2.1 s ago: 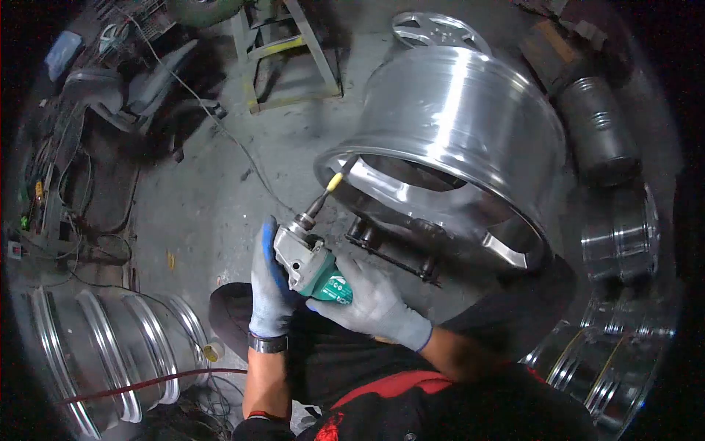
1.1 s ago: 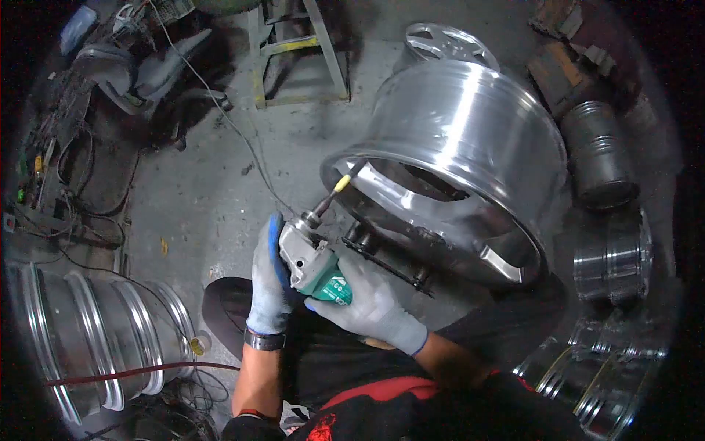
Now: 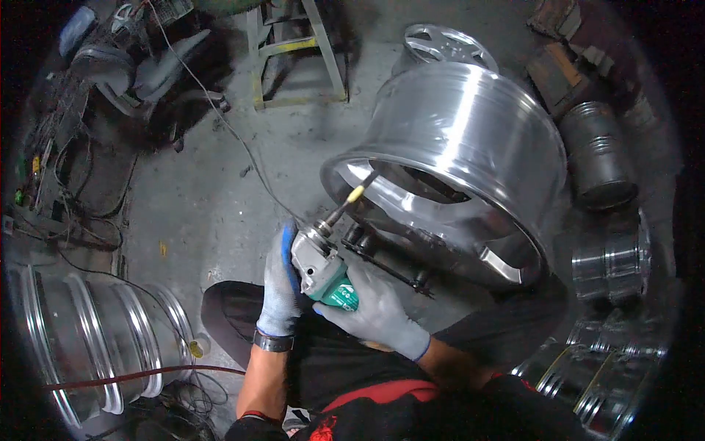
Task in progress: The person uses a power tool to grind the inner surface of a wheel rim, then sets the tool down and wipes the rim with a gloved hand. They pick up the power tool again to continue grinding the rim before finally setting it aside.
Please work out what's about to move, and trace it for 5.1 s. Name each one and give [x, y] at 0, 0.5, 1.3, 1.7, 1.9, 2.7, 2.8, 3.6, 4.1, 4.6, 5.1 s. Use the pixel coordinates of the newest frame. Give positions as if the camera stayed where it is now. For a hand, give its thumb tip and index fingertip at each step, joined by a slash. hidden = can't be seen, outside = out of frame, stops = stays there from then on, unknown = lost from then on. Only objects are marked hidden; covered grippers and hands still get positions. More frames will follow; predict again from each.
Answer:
green and grey angle grinder: [322, 268] [330, 270] [312, 266] [313, 267] [338, 277] [320, 270] [313, 267] [312, 265] [320, 262] stops
left hand: [288, 234]/[305, 227] [301, 244]/[297, 223] [302, 250]/[292, 228] [283, 241]/[297, 232] [318, 259]/[314, 237] [290, 241]/[306, 232] [276, 234]/[302, 230] [282, 236]/[301, 230] [289, 236]/[300, 224] [281, 229]/[303, 224] [283, 229]/[302, 223]
right hand: [319, 304]/[339, 251] [323, 309]/[346, 255] [318, 305]/[334, 252] [318, 304]/[334, 254] [331, 314]/[350, 264] [324, 308]/[340, 257] [319, 303]/[334, 251] [321, 303]/[338, 250] stops

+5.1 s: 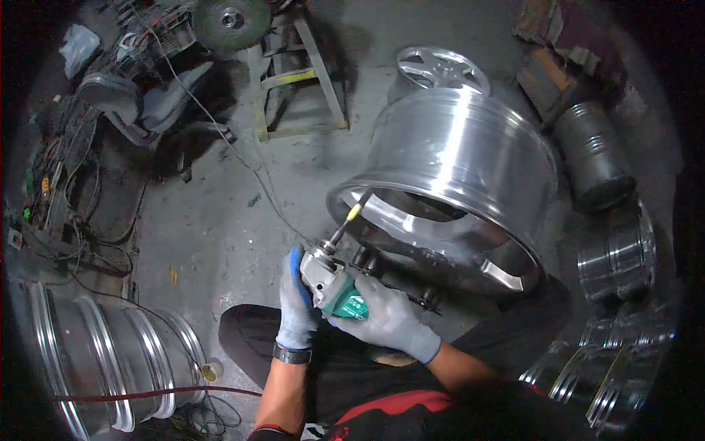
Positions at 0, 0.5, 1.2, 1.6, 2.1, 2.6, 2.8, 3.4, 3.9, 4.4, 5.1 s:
green and grey angle grinder: [328, 281] [334, 282] [378, 323] [382, 297] [379, 312] [371, 321] [366, 323] [364, 333] [368, 336] [372, 325] [371, 337]
left hand: [294, 253]/[311, 247] [299, 249]/[323, 249] [348, 338]/[365, 316] [371, 352]/[364, 314] [185, 301]/[200, 306] [215, 259]/[216, 254] [226, 263]/[227, 269] [231, 277]/[234, 281] [233, 270]/[238, 277] [238, 266]/[241, 269] [236, 267]/[241, 271]
right hand: [332, 319]/[348, 267] [338, 319]/[354, 267] [394, 357]/[381, 320] [397, 326]/[391, 282] [394, 338]/[376, 305] [380, 347]/[364, 317] [380, 349]/[366, 317] [382, 358]/[366, 327] [384, 357]/[370, 331] [386, 343]/[370, 321] [384, 355]/[372, 332]

